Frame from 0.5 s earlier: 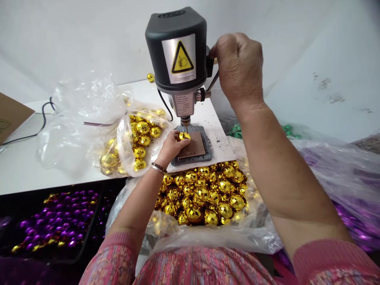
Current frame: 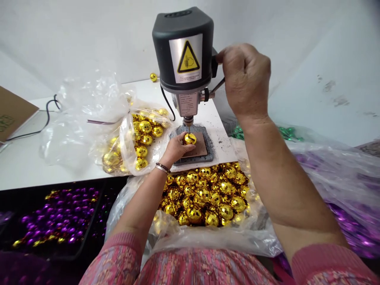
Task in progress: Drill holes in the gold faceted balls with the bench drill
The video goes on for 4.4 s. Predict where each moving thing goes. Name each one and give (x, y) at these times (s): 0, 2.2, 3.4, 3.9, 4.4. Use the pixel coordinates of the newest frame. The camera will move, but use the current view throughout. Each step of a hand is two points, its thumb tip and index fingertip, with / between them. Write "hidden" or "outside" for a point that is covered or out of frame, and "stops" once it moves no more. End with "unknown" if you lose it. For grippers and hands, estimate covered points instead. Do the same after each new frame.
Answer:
gold faceted ball: (190, 139) (202, 179) hidden hidden hidden
left hand: (194, 146)/(190, 133) (174, 142)/(173, 134) unknown

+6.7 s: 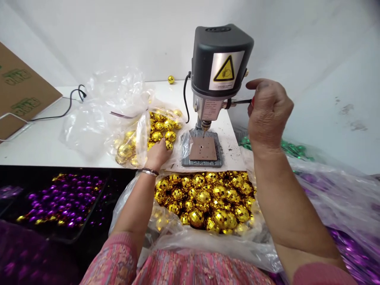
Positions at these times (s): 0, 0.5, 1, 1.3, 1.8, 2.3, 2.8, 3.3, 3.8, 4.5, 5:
gold faceted ball: (167, 145) (189, 147) (195, 144) (198, 142) (204, 142) (204, 142) (203, 142) (200, 145) hidden hidden hidden
gold faceted ball: (170, 137) (170, 137) (170, 137) (170, 137) (170, 137) (170, 137) (170, 137) (170, 137) (168, 139) (193, 145) (197, 142)
drill feed lever: (242, 101) (242, 102) (242, 103) (243, 102) (243, 103) (240, 109) (238, 113) (240, 108) (241, 103) stops
left hand: (170, 149)/(166, 143) (184, 140)/(190, 137) (199, 147)/(193, 137) (200, 148)/(195, 137) (203, 150)/(204, 136) (204, 150)/(204, 136) (205, 150)/(205, 140) (204, 153)/(202, 143) (167, 140)/(168, 130) (195, 147)/(196, 143) (201, 147)/(197, 137)
right hand: (262, 83)/(242, 86) (261, 82)/(241, 90) (260, 84)/(241, 92) (259, 83)/(240, 93) (259, 87)/(240, 95) (248, 110)/(236, 107) (245, 120)/(235, 113) unknown

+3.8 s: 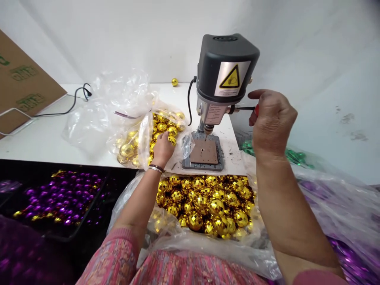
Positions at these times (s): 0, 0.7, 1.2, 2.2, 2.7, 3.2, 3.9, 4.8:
gold faceted ball: (170, 140) (195, 148) (199, 144) (205, 145) (205, 146) hidden hidden hidden
gold faceted ball: (172, 131) (172, 131) (172, 131) (172, 131) (172, 131) (172, 131) (177, 133) (199, 143)
drill feed lever: (246, 108) (246, 109) (247, 109) (243, 118) (246, 113) (245, 109) stops
left hand: (169, 142)/(170, 131) (197, 149)/(199, 145) (203, 150)/(199, 140) (206, 154)/(205, 139) (206, 153)/(205, 143) (192, 139)/(194, 134) (182, 138)/(177, 132) (204, 147)/(197, 137)
right hand: (267, 93)/(245, 95) (263, 93)/(245, 98) (265, 92)/(245, 101) (248, 125)/(238, 117) (260, 108)/(245, 106) (264, 94)/(245, 95) (263, 95)/(246, 100) (266, 92)/(245, 101)

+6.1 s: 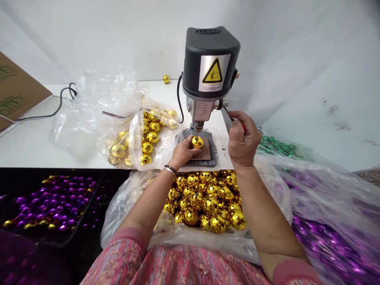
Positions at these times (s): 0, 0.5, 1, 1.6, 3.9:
gold faceted ball: hidden hidden hidden (172, 134) (197, 142)
drill feed lever: (229, 115) (232, 102) (232, 103) (233, 89) (234, 88)
left hand: (199, 150)/(194, 135) (202, 155)/(196, 143) (157, 136)/(155, 132) (172, 135)/(173, 130) (201, 149)/(198, 137)
right hand: (232, 124)/(224, 118) (248, 81)/(234, 86) (249, 83)/(232, 89) (249, 49)/(237, 68) (251, 49)/(235, 70)

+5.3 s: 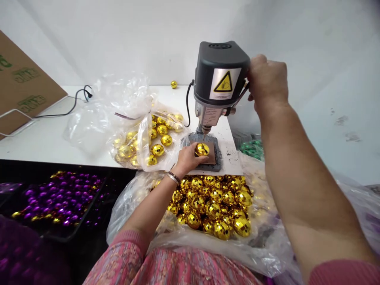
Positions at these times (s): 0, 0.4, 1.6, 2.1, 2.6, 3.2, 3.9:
gold faceted ball: (167, 140) hidden (198, 146) (201, 145) stops
drill feed lever: (241, 95) hidden (239, 98) (240, 98) (241, 96) (238, 118) (236, 121)
left hand: (208, 158)/(203, 146) (175, 137)/(172, 133) (200, 150)/(199, 139) (202, 149)/(202, 140) unknown

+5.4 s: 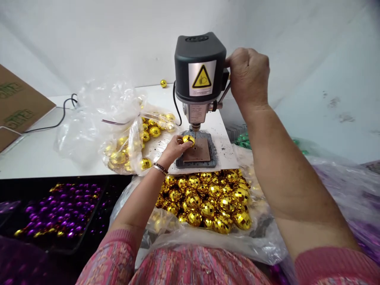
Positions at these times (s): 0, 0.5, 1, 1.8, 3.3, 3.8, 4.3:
drill feed lever: hidden (226, 92) (226, 101) (224, 116) (227, 91) stops

